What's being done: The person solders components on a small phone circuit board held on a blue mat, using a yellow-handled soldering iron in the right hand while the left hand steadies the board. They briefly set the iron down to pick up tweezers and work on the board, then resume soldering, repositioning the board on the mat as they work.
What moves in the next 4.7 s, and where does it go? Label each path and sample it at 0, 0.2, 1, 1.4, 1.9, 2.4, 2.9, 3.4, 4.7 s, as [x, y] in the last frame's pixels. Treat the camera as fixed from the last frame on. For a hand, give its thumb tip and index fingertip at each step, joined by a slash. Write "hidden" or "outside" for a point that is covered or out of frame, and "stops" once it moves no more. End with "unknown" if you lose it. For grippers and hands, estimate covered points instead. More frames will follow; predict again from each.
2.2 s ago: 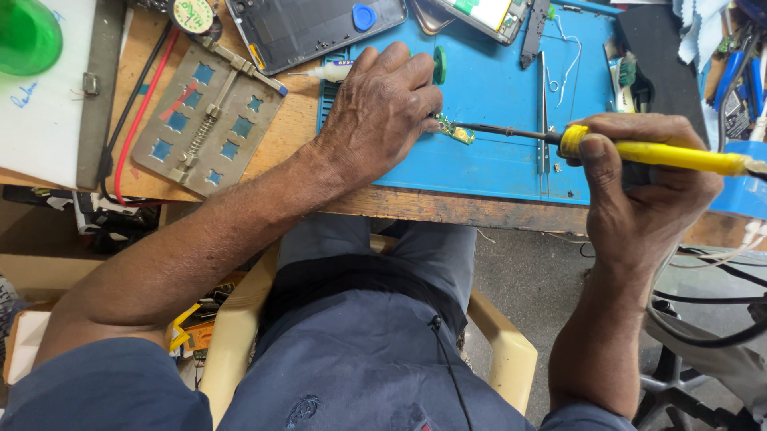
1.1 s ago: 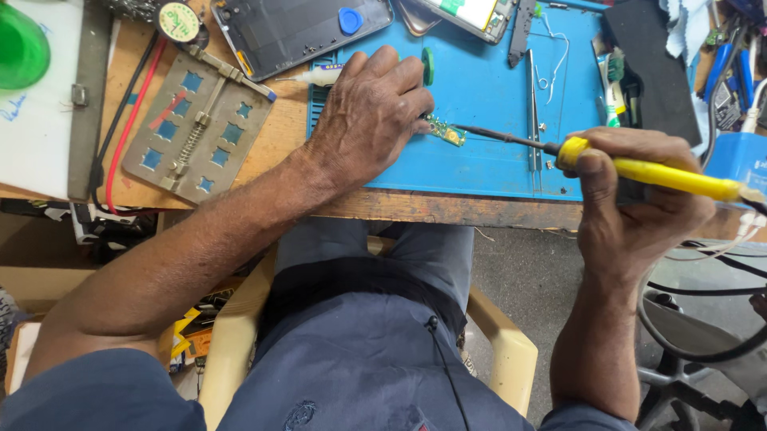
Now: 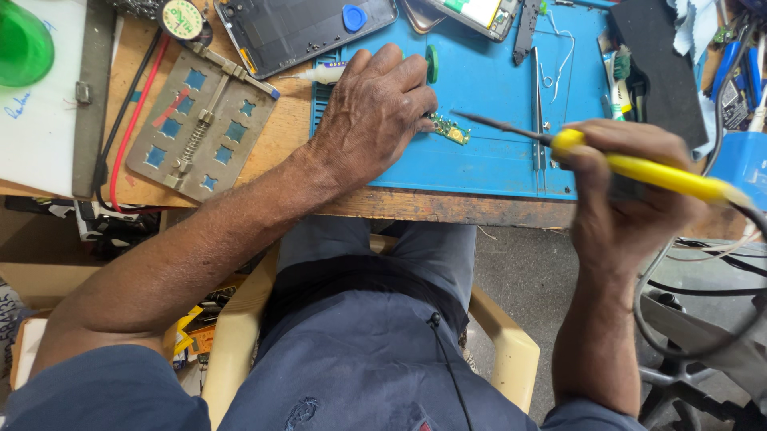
yellow-handled soldering iron: [616, 163] [643, 176] [612, 153] [608, 163] [605, 159] [610, 160] [603, 161] [611, 167] [707, 203]
left hand: [433, 129]/[423, 113] [433, 129]/[421, 114] [433, 129]/[423, 112] [432, 128]/[419, 113] [431, 129]/[419, 113] [429, 128]/[419, 113] [430, 131]/[418, 114] [429, 129]/[418, 115] [422, 106]/[448, 84]
right hand: [584, 140]/[600, 130] [609, 159]/[625, 145] [577, 136]/[593, 129] [571, 145]/[587, 140] [572, 144]/[586, 134] [571, 146]/[588, 135] [569, 148]/[584, 138] [571, 154]/[588, 143] [675, 181]/[684, 166]

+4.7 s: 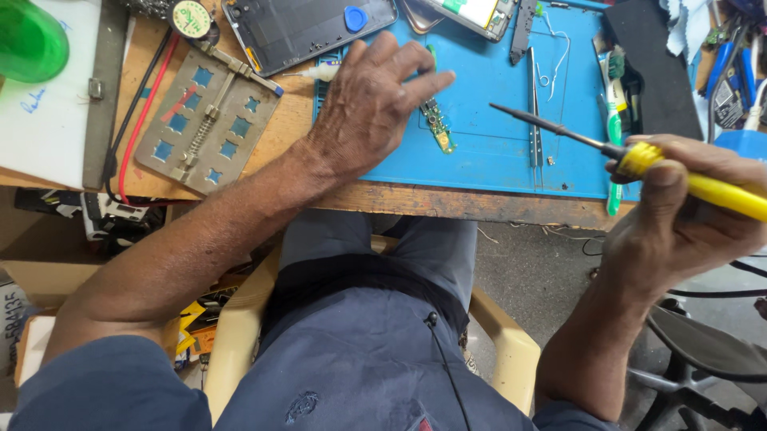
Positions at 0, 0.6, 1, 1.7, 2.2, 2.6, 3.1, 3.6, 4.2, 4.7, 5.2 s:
yellow-handled soldering iron: [688, 183] [649, 184] [629, 172] [616, 160] [632, 150] [636, 146] [638, 147] [636, 148] [620, 159] stops
small green phone circuit board: [436, 123] [450, 129] [459, 123] stops
left hand: [419, 100]/[444, 78] [445, 141]/[460, 80] [452, 153]/[470, 79] [448, 153]/[466, 77] stops
right hand: [656, 162]/[667, 150] [615, 160]/[627, 157] [593, 152]/[607, 147] [584, 142]/[595, 141] [605, 130]/[605, 134] [611, 125]/[608, 132] [614, 126]/[610, 131] [607, 132]/[606, 134] [589, 142]/[595, 144] stops

